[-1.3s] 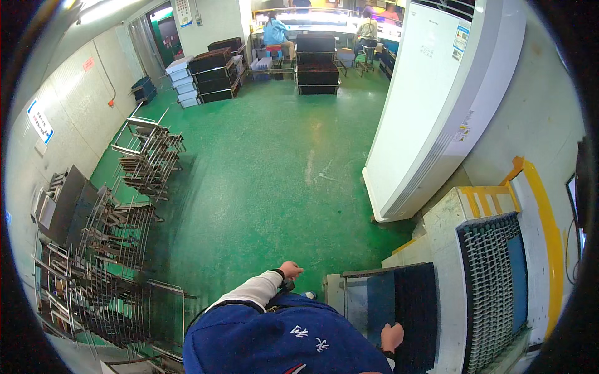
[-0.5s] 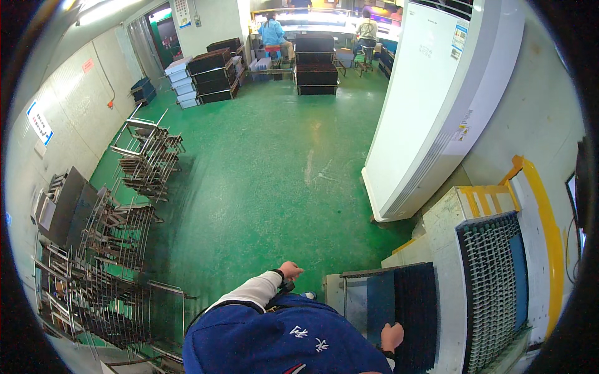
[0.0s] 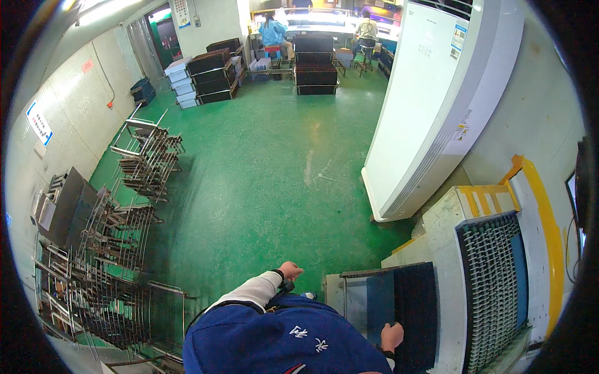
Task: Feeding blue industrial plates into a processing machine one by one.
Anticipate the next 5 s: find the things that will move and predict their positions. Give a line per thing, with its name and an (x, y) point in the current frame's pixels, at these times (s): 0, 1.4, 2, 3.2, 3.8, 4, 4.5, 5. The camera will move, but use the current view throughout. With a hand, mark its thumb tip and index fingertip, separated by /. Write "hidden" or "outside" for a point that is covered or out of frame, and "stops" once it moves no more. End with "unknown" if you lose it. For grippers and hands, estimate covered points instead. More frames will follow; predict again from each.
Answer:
blue rectangular plate: (381, 307) (381, 307) (381, 307) (483, 311) (503, 291) (510, 289) stops
right hand: (389, 326)/(395, 326) (388, 326)/(394, 327) (388, 326)/(394, 327) (470, 350)/(472, 345) (492, 311)/(490, 309) (494, 305)/(490, 302) (490, 296)/(495, 293) (490, 293)/(497, 289)

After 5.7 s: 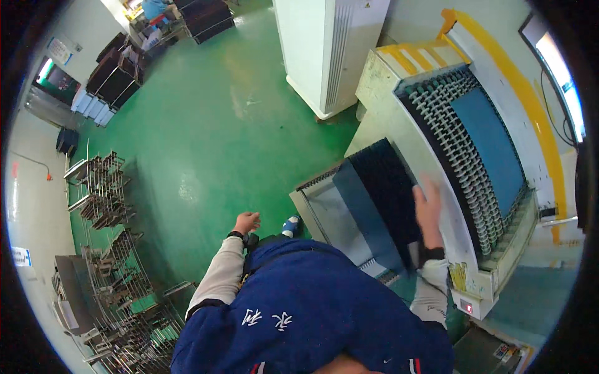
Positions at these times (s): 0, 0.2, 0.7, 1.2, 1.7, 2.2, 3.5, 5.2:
blue rectangular plate: (363, 215) (363, 215) (360, 207) (357, 206) (356, 205) (361, 207) (464, 174) (480, 155)
left hand: (257, 214)/(258, 216) (258, 212)/(259, 214) (257, 210)/(257, 213) (254, 209)/(254, 213) (251, 210)/(252, 214) (252, 208)/(252, 211) (257, 206)/(256, 210) (243, 270)/(240, 270)
right hand: (419, 189)/(425, 176) (377, 218)/(385, 202) (365, 233)/(375, 218) (362, 236)/(370, 220) (366, 220)/(372, 215) (375, 218)/(380, 220) (454, 211)/(451, 209) (379, 219)/(382, 209)

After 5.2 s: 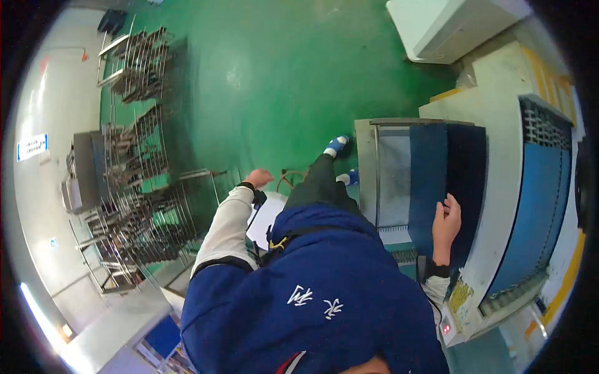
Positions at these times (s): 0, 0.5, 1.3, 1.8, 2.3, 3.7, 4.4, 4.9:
white-seated wheeled stool: (269, 218) (280, 225) (283, 209) (280, 196) hidden hidden hidden hidden
left hand: (273, 179)/(269, 177) (291, 208)/(288, 203) (303, 176)/(301, 184) (295, 181)/(294, 180) (290, 153)/(291, 152) (332, 142)/(329, 142) stops
right hand: (441, 205)/(449, 196) (441, 201)/(448, 194) (437, 198)/(448, 195) (438, 202)/(442, 205) (432, 203)/(438, 206) (441, 198)/(444, 198) (432, 209)/(447, 206) (423, 212)/(443, 211)

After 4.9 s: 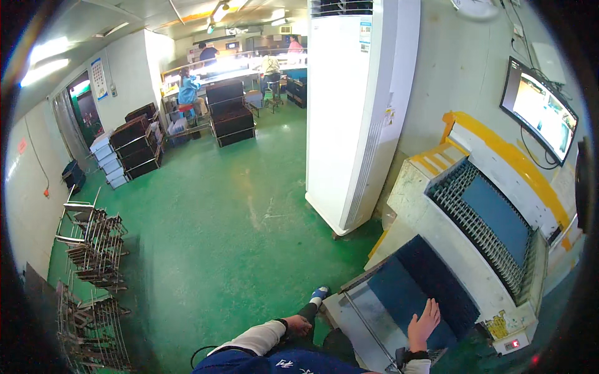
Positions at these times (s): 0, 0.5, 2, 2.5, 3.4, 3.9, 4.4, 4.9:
blue rectangular plate: (402, 301) (402, 301) (482, 259) (482, 250) (488, 241) (490, 240) (486, 233) (486, 233)
right hand: (418, 317)/(432, 302) (419, 315)/(431, 301) (491, 301)/(492, 297) (475, 280)/(473, 281) (479, 264)/(476, 266) (479, 263)/(478, 263) (476, 266)/(470, 267) (428, 302)/(433, 297)

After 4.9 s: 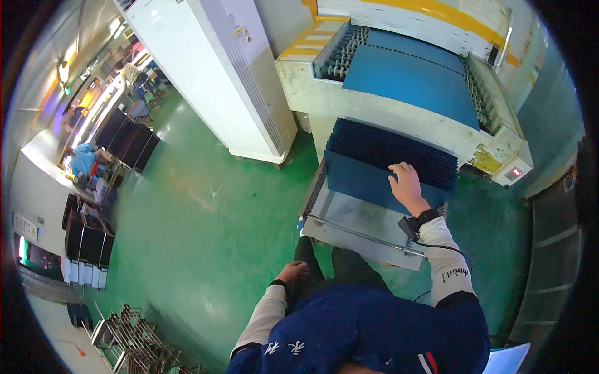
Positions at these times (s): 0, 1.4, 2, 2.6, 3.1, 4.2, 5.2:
left hand: (305, 263)/(307, 264) (291, 264)/(294, 265) (287, 269)/(290, 270) (293, 266)/(295, 268) (284, 266)/(287, 268) stops
right hand: (392, 177)/(393, 170) (399, 169)/(402, 158) (399, 167)/(401, 153) (391, 171)/(396, 158) (390, 173)/(397, 160) (394, 170)/(401, 158) (397, 174)/(399, 160)

